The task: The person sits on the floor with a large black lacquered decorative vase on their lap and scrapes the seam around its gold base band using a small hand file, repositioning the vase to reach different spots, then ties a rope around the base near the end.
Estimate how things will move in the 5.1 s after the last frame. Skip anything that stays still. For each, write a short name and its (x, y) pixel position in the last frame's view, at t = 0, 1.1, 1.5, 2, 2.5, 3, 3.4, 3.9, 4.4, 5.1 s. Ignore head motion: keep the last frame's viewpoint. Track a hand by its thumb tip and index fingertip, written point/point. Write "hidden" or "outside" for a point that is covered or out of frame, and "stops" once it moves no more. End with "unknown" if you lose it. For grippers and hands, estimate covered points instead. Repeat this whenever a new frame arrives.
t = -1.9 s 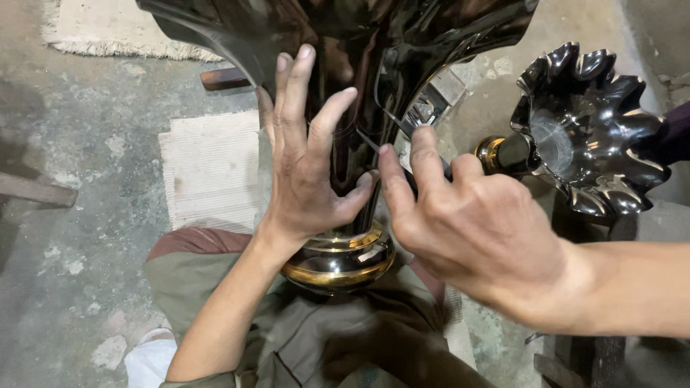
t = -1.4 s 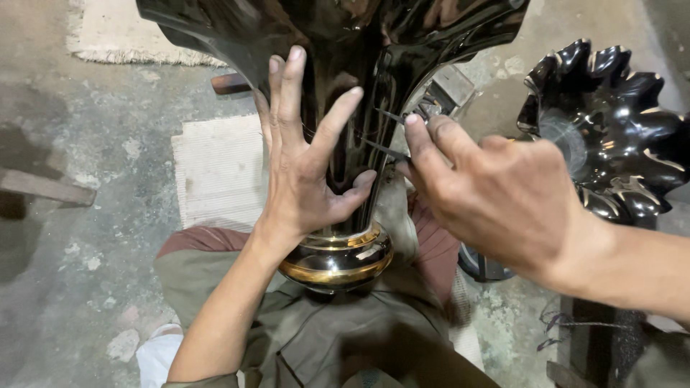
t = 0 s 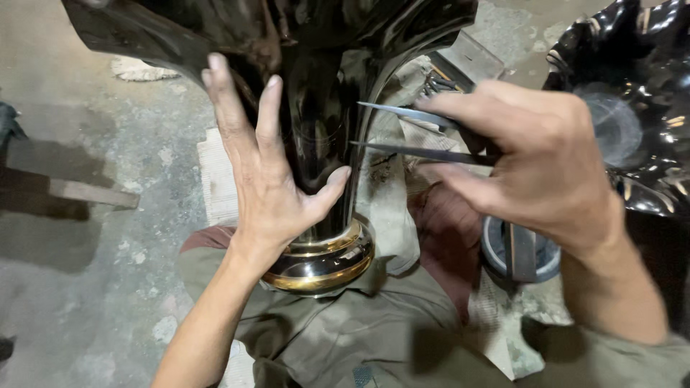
large black vase with gold base band: (307, 119) (342, 102) (346, 99) (345, 101) (344, 101) (336, 100) (324, 110) (331, 108) (336, 104) (341, 107)
metal divider compass: (442, 138) (434, 132) (436, 132) (435, 132) (435, 133) (414, 139) (405, 142) (413, 134) (422, 127) (426, 121)
left hand: (343, 170)/(269, 93) (360, 140)/(294, 57) (362, 136)/(298, 54) (361, 138)/(296, 57) (357, 142)/(294, 63) (376, 165)/(312, 56) (369, 175)/(311, 70) (371, 169)/(315, 71) stops
right hand: (422, 164)/(425, 103) (424, 150)/(436, 110) (426, 149)/(437, 111) (425, 150)/(436, 112) (425, 150)/(436, 114) (417, 171)/(399, 128) (410, 175)/(385, 136) (419, 153)/(400, 119) (407, 150)/(401, 112) (439, 126)/(404, 106)

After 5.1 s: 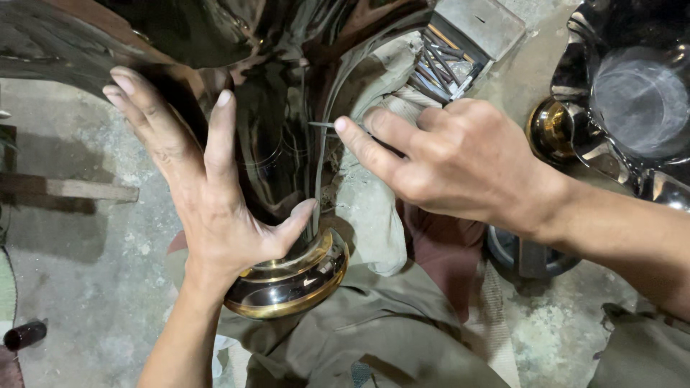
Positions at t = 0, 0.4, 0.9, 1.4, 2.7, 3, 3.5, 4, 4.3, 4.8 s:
large black vase with gold base band: (267, 131) (267, 135) (244, 132) (184, 166) (215, 156) stops
metal divider compass: (377, 140) (378, 146) (411, 91) outside (286, 205) (269, 194) (280, 187) (274, 192) (268, 195) (259, 200)
left hand: (316, 199)/(225, 95) (318, 202)/(222, 99) (262, 238)/(143, 137) (195, 226)/(221, 142) (267, 197)/(251, 175) (261, 190)/(252, 157) (265, 186)/(258, 161) stops
right hand: (395, 145)/(347, 123) (394, 149)/(347, 125) (352, 98)/(387, 68) outside (296, 223)/(280, 186) (283, 218)/(259, 179) (293, 209)/(262, 169) (289, 210)/(257, 174) (286, 215)/(253, 179) (276, 216)/(239, 181)

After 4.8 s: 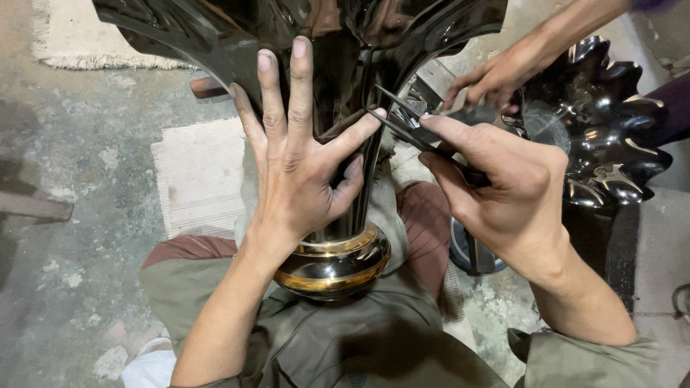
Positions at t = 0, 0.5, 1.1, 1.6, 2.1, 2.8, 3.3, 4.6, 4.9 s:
large black vase with gold base band: (326, 121) (325, 121) (326, 122) (326, 122) (320, 129) (323, 125) (332, 114) (358, 117) (367, 114)
metal divider compass: (428, 135) (428, 135) (427, 135) (425, 135) (386, 150) (409, 144) (419, 142) (441, 125) (523, 137)
left hand: (354, 155)/(378, 125) (353, 154)/(377, 125) (352, 155)/(378, 126) (353, 157)/(377, 124) (343, 156)/(296, 95) (351, 169)/(357, 99) (363, 164)/(378, 104) (377, 168)/(381, 104) (380, 174)/(322, 86)
right hand: (426, 153)/(429, 114) (424, 153)/(426, 115) (425, 153)/(428, 119) (422, 153)/(420, 118) (423, 190)/(372, 139) (418, 174)/(402, 146) (432, 145)/(410, 118) (460, 124)/(442, 102) (497, 159)/(517, 85)

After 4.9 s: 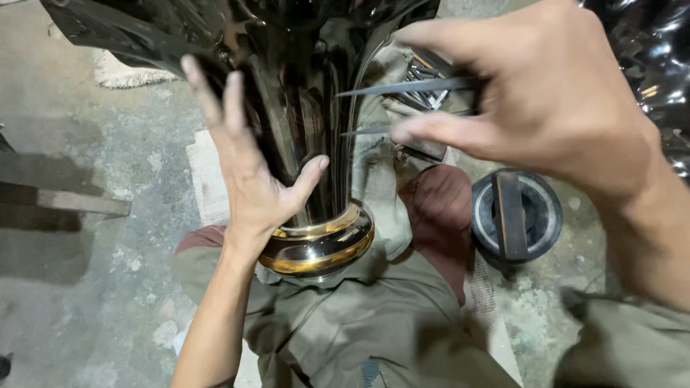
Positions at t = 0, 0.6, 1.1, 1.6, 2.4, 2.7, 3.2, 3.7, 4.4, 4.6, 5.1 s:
large black vase with gold base band: (296, 99) (286, 89) (278, 98) (283, 106) (289, 104) (299, 104) (311, 100) stops
metal divider compass: (431, 106) (303, 24) (120, 73) (387, 112) (355, 109) (370, 108) (388, 108) (390, 107) (387, 106) stops
left hand: (330, 157)/(233, 77) (271, 156)/(230, 91) (242, 143)/(276, 103) (329, 151)/(252, 86) (331, 153)/(330, 100) (343, 153)/(345, 97) (346, 147)/(355, 95) stops
right hand: (411, 132)/(412, 50) (305, 3)/outside (177, 60)/(153, 29) (382, 144)/(380, 73) (359, 128)/(349, 87) (372, 125)/(367, 85) (393, 127)/(389, 87) (395, 127)/(391, 85) (389, 127)/(388, 89) stops

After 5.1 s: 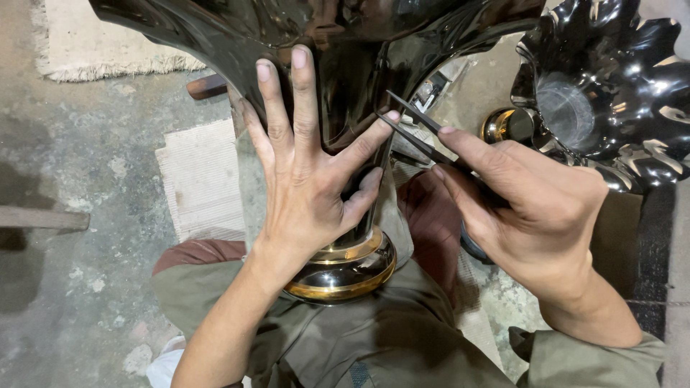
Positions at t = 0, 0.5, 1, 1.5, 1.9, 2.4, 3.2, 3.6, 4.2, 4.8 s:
large black vase with gold base band: (339, 124) (338, 123) (333, 126) (330, 132) (328, 131) (334, 128) (347, 116) (350, 122) (356, 113) (323, 122)
metal divider compass: (444, 145) (445, 145) (419, 159) (396, 172) (407, 169) (418, 163) (460, 129) (458, 136) (569, 78) (165, 65)
left hand: (373, 171)/(393, 120) (373, 172)/(393, 121) (372, 180)/(386, 141) (374, 180)/(372, 168) (370, 198)/(373, 171) (375, 198)/(376, 173) (379, 187)/(391, 166) (383, 187)/(395, 167) (379, 193)/(382, 147) (297, 184)/(254, 91)
right hand: (443, 163)/(448, 125) (441, 162)/(448, 125) (448, 185)/(405, 145) (429, 220)/(378, 149) (415, 188)/(385, 161) (431, 176)/(415, 136) (480, 142)/(435, 106) (466, 147)/(442, 110) (513, 88)/(537, 43) (230, 33)/outside

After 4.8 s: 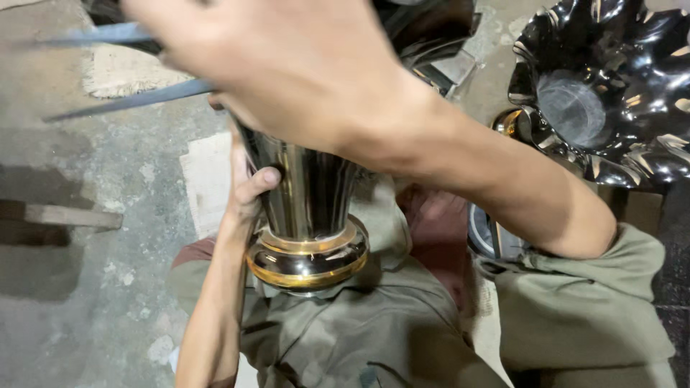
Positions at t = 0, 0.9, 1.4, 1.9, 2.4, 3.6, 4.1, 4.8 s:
metal divider compass: (146, 67) (338, 114) (392, 139) (380, 134) (377, 135) (374, 138) (377, 137) (368, 140)
left hand: (279, 173)/(249, 95) (307, 169)/(218, 104) (328, 158)/(345, 126) (330, 154)/(342, 124) (332, 154)/(342, 124) (330, 155)/(341, 126) (330, 156)/(341, 127) (330, 158)/(336, 123)
right hand: (197, 41)/(176, 8) (328, 132)/(324, 86) (391, 158)/(394, 117) (381, 153)/(376, 112) (375, 154)/(372, 112) (370, 155)/(369, 114) (372, 155)/(371, 115) (373, 153)/(361, 113)

